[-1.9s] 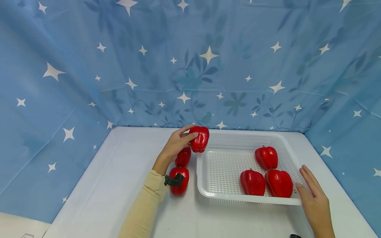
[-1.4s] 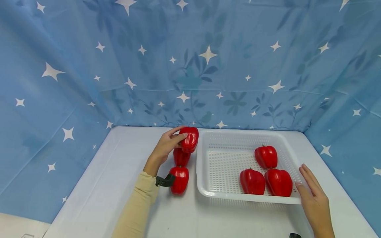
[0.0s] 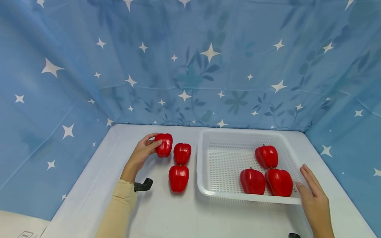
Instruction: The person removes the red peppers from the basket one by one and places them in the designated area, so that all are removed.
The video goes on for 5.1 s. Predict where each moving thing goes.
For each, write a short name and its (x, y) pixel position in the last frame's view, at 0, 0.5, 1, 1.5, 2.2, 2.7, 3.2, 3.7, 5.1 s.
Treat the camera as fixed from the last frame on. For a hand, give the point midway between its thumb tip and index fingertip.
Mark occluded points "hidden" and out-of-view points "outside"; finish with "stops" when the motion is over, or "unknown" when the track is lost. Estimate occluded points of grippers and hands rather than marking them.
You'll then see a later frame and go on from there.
red bell pepper: (164, 145) (163, 150) stops
left hand: (162, 138) (162, 143) (162, 146) (163, 147) (160, 145) (152, 139) (150, 132) (154, 128) (196, 118)

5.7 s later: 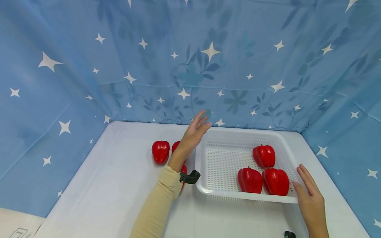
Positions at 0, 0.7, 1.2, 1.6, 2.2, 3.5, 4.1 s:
left hand: (210, 117) (229, 120) (236, 125) (242, 130) (252, 140) (264, 164) (260, 174)

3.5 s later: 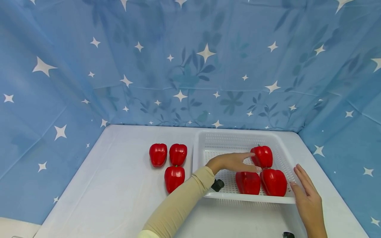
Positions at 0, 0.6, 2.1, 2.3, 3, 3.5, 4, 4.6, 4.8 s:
red bell pepper: (248, 182) (248, 182) (249, 182) (249, 181) (251, 176) (251, 166) (243, 160) (234, 157) (232, 157)
left hand: (261, 164) (258, 174) (254, 183) (254, 182) (256, 176) (255, 165) (249, 156) (238, 151) (235, 151)

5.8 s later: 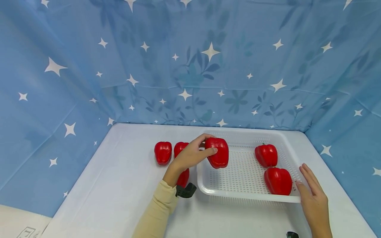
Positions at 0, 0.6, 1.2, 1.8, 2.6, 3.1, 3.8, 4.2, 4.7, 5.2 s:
red bell pepper: (217, 153) (201, 150) (184, 151) (170, 154) (158, 164) (158, 171) (161, 174) stops
left hand: (219, 146) (202, 144) (186, 145) (169, 147) (157, 157) (157, 165) (160, 168) (159, 166) (151, 156) (149, 146)

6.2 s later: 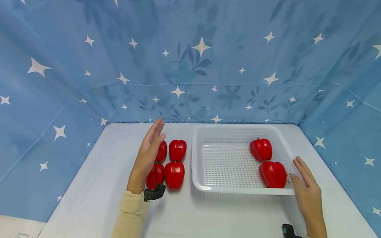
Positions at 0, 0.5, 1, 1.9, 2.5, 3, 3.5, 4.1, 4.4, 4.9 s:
left hand: (166, 127) (179, 122) (193, 119) (219, 115) (234, 115) (244, 115) (253, 119) (259, 126) (260, 129) (264, 136)

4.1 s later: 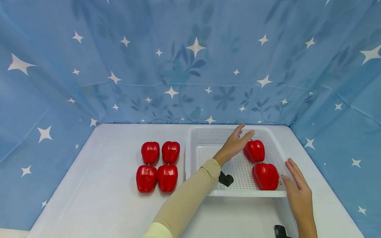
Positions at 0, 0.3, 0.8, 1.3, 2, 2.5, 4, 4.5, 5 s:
left hand: (252, 127) (254, 130) (257, 137) (259, 145) (258, 151) (257, 151) (260, 152) (258, 148) (256, 143)

